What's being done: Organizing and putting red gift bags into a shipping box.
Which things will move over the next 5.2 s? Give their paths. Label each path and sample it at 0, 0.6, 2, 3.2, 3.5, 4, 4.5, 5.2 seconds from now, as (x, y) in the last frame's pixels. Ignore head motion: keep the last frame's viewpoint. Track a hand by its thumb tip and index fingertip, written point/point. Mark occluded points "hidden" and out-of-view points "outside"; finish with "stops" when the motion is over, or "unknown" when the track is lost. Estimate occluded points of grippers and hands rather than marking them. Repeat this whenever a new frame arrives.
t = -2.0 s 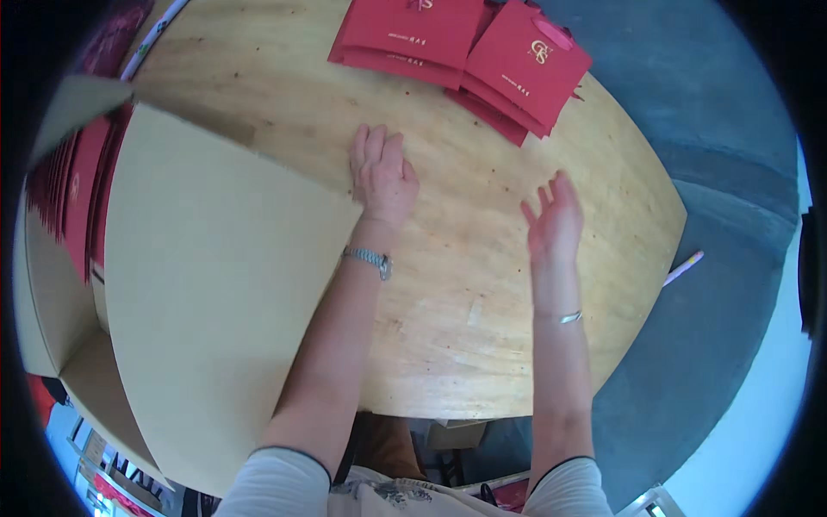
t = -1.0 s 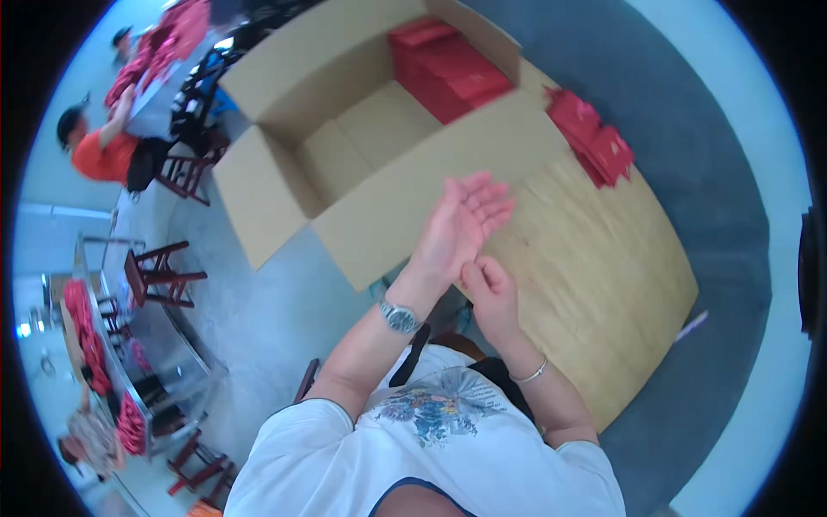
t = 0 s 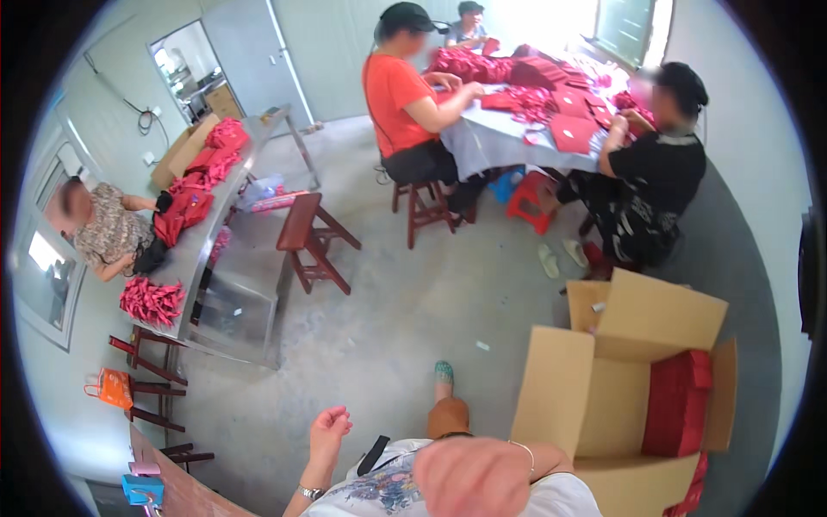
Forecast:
left hand: (342, 416)/(342, 409) (271, 321)/(272, 319) (275, 192)/(274, 193) (221, 152)/(207, 158) (220, 157)/(206, 167) (220, 143)/(209, 153) (219, 145)/(216, 152) (233, 147)/(219, 149)
right hand: outside (272, 134)/(262, 160) (290, 66)/(280, 72) (246, 145)/(244, 142) (238, 151)/(236, 146) (230, 147)/(235, 140) (229, 147)/(229, 137) (240, 141)/(236, 131)

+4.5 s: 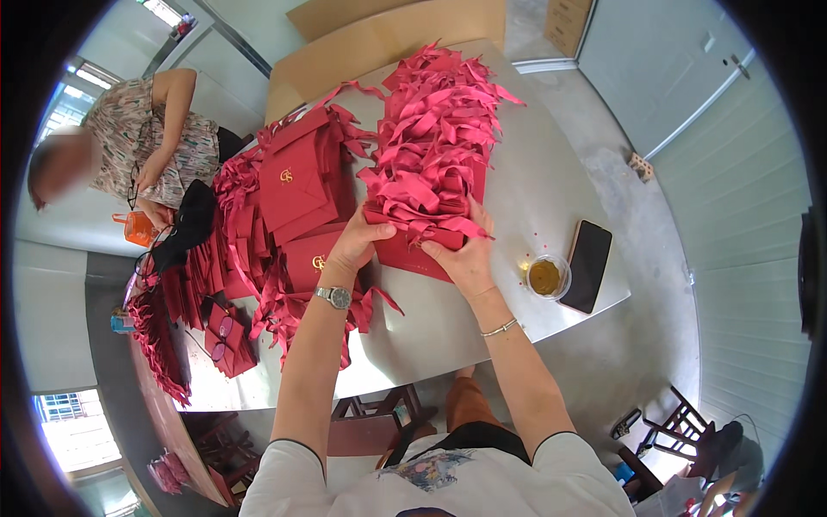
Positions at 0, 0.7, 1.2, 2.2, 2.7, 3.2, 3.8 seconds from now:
stack of red gift bags with ribbon handles: (423, 215) (417, 279) (426, 323) (375, 339) (300, 484) outside outside
left hand: (395, 229)/(396, 191) (397, 317)/(371, 261) (420, 342)/(390, 291) (418, 333)/(412, 310) (334, 429)/(350, 416) (311, 506)/(315, 490) (295, 509)/(295, 498)
right hand: (424, 247)/(469, 194) (441, 304)/(474, 256) (478, 337)/(474, 304) (397, 339)/(399, 275) (308, 507)/(279, 432) (249, 472)/(253, 468) (245, 491)/(237, 488)

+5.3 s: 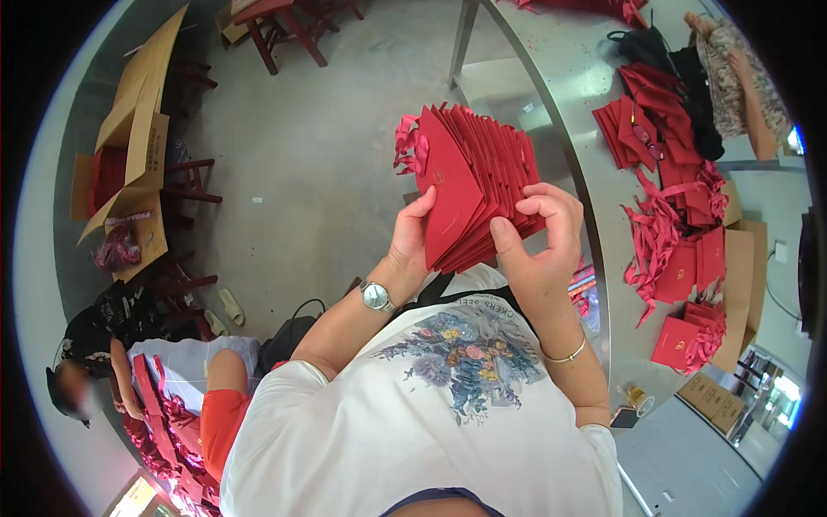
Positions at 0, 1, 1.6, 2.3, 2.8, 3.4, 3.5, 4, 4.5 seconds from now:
stack of red gift bags with ribbon handles: (474, 185) (471, 228) (486, 250) (406, 187) (305, 162) (215, 119) (223, 112) (154, 79) (158, 83)
single red gift bag with gold logo: (676, 344) (673, 342) (681, 349) (418, 200) (295, 160) hidden hidden hidden hidden
right hand: (495, 224)/(522, 208) (658, 344)/(657, 360) (671, 362)/(671, 369) (455, 214)/(469, 205) (325, 156)/(340, 140) (208, 112)/(218, 91) (197, 63)/(202, 60) (124, 71)/(129, 99) (126, 68)/(126, 71)

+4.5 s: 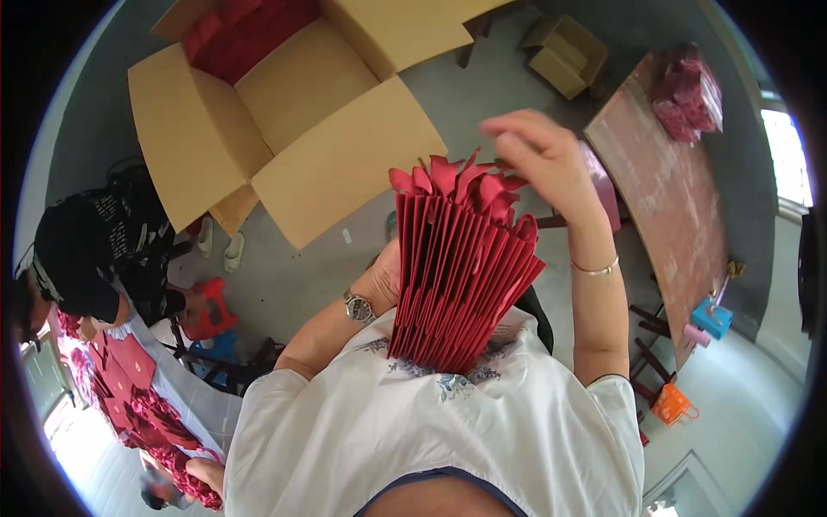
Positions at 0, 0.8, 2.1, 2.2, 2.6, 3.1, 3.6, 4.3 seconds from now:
stack of red gift bags with ribbon handles: (455, 274) (549, 116) outside outside outside outside outside outside
left hand: (430, 222)/(452, 233) (522, 76)/(542, 81) outside outside outside outside outside outside
right hand: (502, 143)/(490, 129) (608, 17)/(604, 10) outside outside outside outside outside outside

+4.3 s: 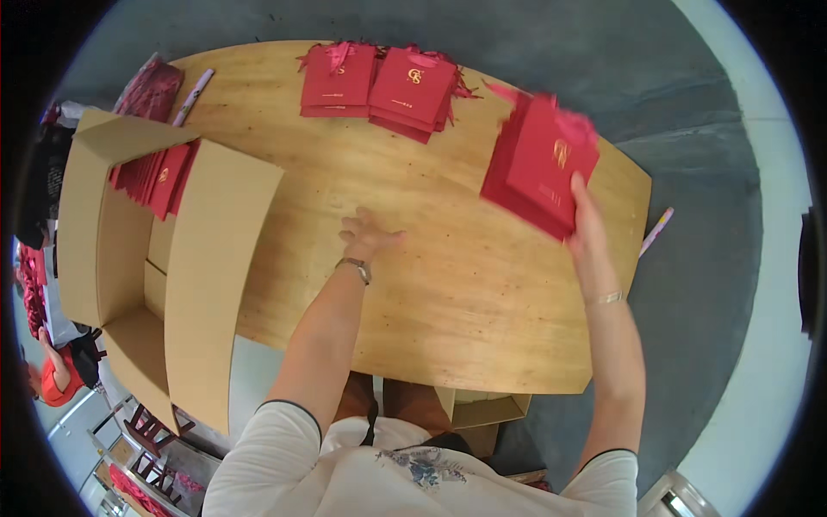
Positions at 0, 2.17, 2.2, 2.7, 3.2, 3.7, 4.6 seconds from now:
stack of red gift bags with ribbon handles: (540, 165) (481, 119) (481, 118) (482, 114) stops
left hand: (401, 242)/(354, 205) (414, 257)/(358, 222) (414, 256)/(359, 222) (413, 255)/(358, 221) (412, 255)/(361, 220) (418, 249)/(371, 216) (312, 459)/(312, 456)
right hand: (577, 174)/(560, 168) (485, 95)/(485, 88) (485, 96)/(485, 89) (490, 91)/(491, 83) (509, 91)/(512, 67) (441, 365)/(439, 347) (296, 416)/(288, 410)

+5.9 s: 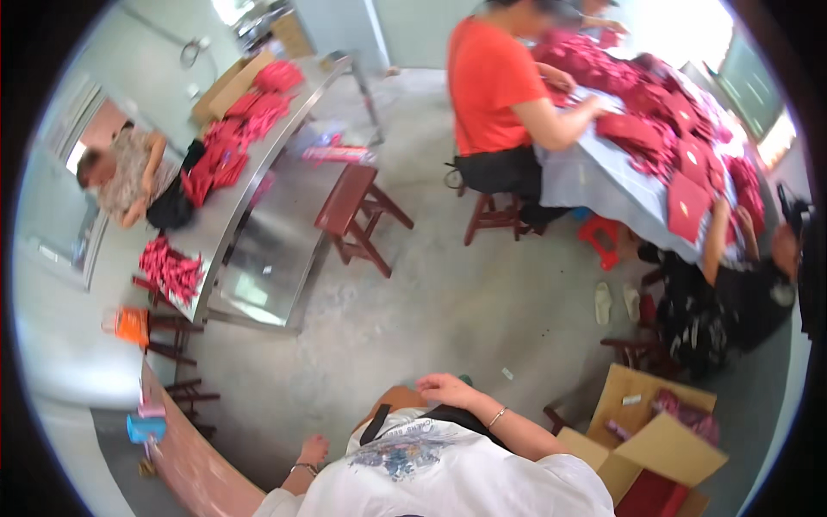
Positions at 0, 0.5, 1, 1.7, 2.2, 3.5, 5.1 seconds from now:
left hand: (325, 444)/(326, 445) (340, 356)/(334, 352) (370, 314)/(364, 315) (310, 207)/(304, 208) (315, 189)/(311, 190) (271, 94)/(259, 98) (283, 81)/(268, 93)
right hand: (422, 395)/(415, 385) (416, 296)/(411, 291) (410, 207)/(405, 207) (360, 150)/(356, 151) (314, 104)/(311, 103) (281, 82)/(284, 78) (297, 90)/(294, 87)

